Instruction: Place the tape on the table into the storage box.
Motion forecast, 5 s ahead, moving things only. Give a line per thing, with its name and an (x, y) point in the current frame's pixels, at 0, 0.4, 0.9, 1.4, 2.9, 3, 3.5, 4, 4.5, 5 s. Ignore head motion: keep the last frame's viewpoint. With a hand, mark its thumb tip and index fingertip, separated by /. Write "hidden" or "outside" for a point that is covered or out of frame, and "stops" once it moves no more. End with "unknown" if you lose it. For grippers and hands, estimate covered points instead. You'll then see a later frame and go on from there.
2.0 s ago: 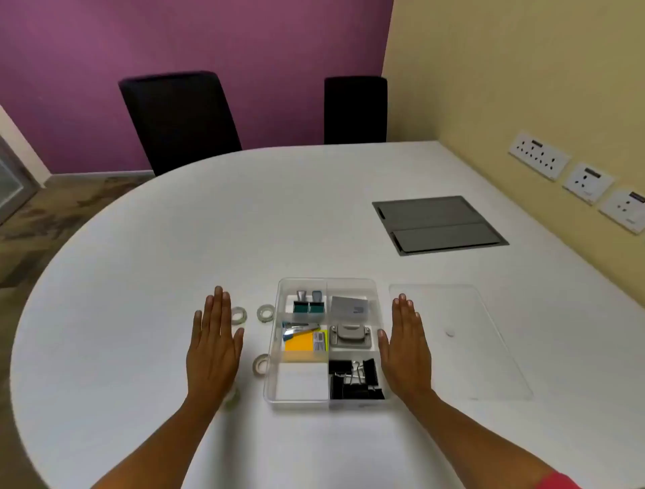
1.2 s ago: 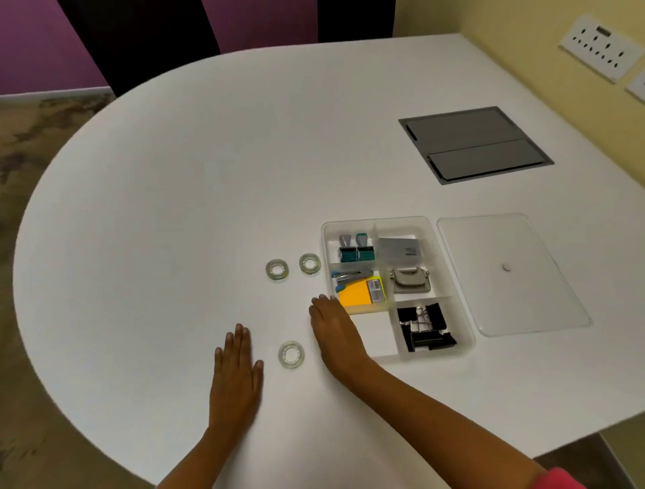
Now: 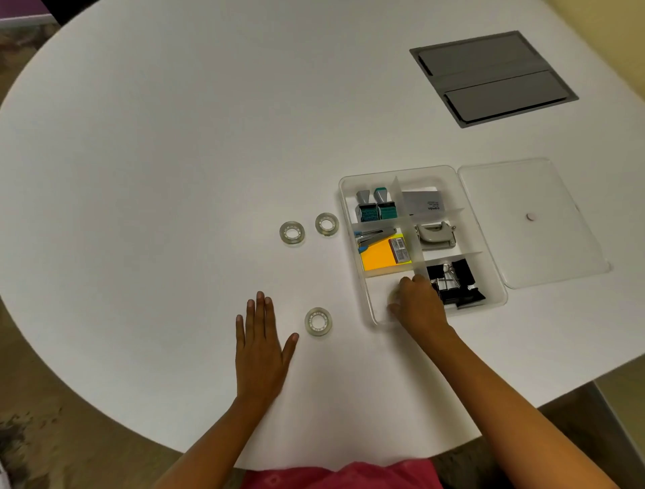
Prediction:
clear tape roll: (319, 322) (312, 321) (344, 301) (381, 294) stops
clear tape roll: (326, 224) (326, 224) (326, 224) (326, 224) (403, 290) (402, 288) stops
clear tape roll: (292, 233) (292, 233) (292, 233) (292, 233) (292, 233) (292, 233) (292, 233) (291, 228) (368, 280) (379, 299)
left hand: (292, 333)/(265, 300) (285, 331)/(264, 301) (285, 332)/(264, 301) (284, 332)/(264, 301) (284, 333)/(264, 301) (284, 332)/(265, 301) stops
right hand: (392, 302)/(404, 289) (313, 321)/(309, 293) (339, 312)/(335, 280) (375, 305)/(382, 284) (395, 299)/(410, 278) (401, 298)/(411, 278) (341, 257)/(343, 236) (292, 242)/(284, 220) (355, 286)/(367, 263) (387, 287)/(385, 281)

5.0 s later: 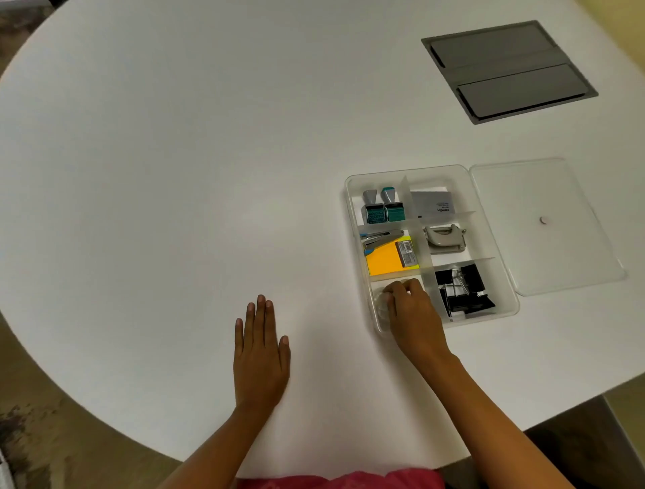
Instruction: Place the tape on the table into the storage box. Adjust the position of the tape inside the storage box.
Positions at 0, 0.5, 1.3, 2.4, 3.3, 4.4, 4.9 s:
clear tape roll: (385, 298) (385, 298) (385, 298) (385, 298) (382, 298) (388, 310) (384, 314)
clear tape roll: (409, 290) (409, 290) (418, 301) (417, 307) hidden hidden (428, 307)
left hand: (279, 338)/(264, 305) (314, 315)/(320, 298) (377, 309)/(371, 305) stops
right hand: (393, 294)/(391, 287) (434, 311)/(431, 296) (425, 322)/(429, 312) (431, 304)/(429, 297) (393, 315)/(395, 303) (395, 309)/(402, 304) (390, 314)/(379, 295)

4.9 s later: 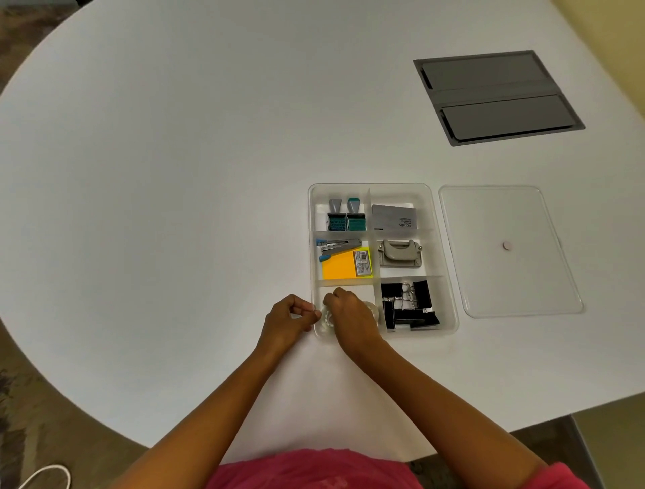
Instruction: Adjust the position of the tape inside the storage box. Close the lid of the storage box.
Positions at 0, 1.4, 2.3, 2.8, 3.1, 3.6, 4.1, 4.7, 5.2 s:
clear plastic lid: (507, 246) (507, 246) (507, 246) (510, 249) (509, 253) (517, 254) (448, 224) (463, 221) (386, 248)
left hand: (319, 309)/(313, 309) (320, 310)/(314, 310) (321, 311)/(314, 313) (320, 311)/(314, 311) (320, 311)/(315, 312) (320, 311)/(315, 314) (331, 307)/(311, 284) (308, 292)/(326, 295) (314, 311)/(321, 308)
right hand: (334, 319)/(327, 299) (350, 303)/(344, 288) (411, 306)/(397, 280) (462, 318)/(471, 314) (472, 319)/(475, 315) (494, 306)/(491, 306) (466, 333)/(477, 350) (504, 307)/(544, 342) (461, 297)/(478, 311)

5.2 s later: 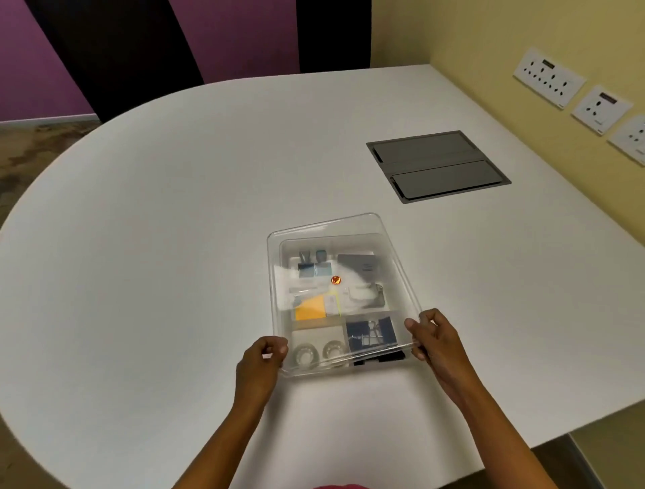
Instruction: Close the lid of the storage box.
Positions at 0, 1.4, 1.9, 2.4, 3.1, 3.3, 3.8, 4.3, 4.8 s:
left hand: (281, 346)/(287, 343) (296, 361)/(288, 366) (294, 364)/(291, 368) (297, 363)/(292, 367) (289, 265)/(283, 272) (289, 248)/(285, 255) (291, 238)/(286, 248) (293, 233)/(286, 241) (291, 250)/(286, 262)
right hand: (407, 321)/(422, 331) (409, 351)/(409, 356) (409, 352)/(410, 355) (409, 351)/(412, 359) (382, 267)/(392, 270) (377, 245)/(385, 254) (376, 237)/(383, 241) (379, 241)/(384, 242) (385, 264)/(390, 262)

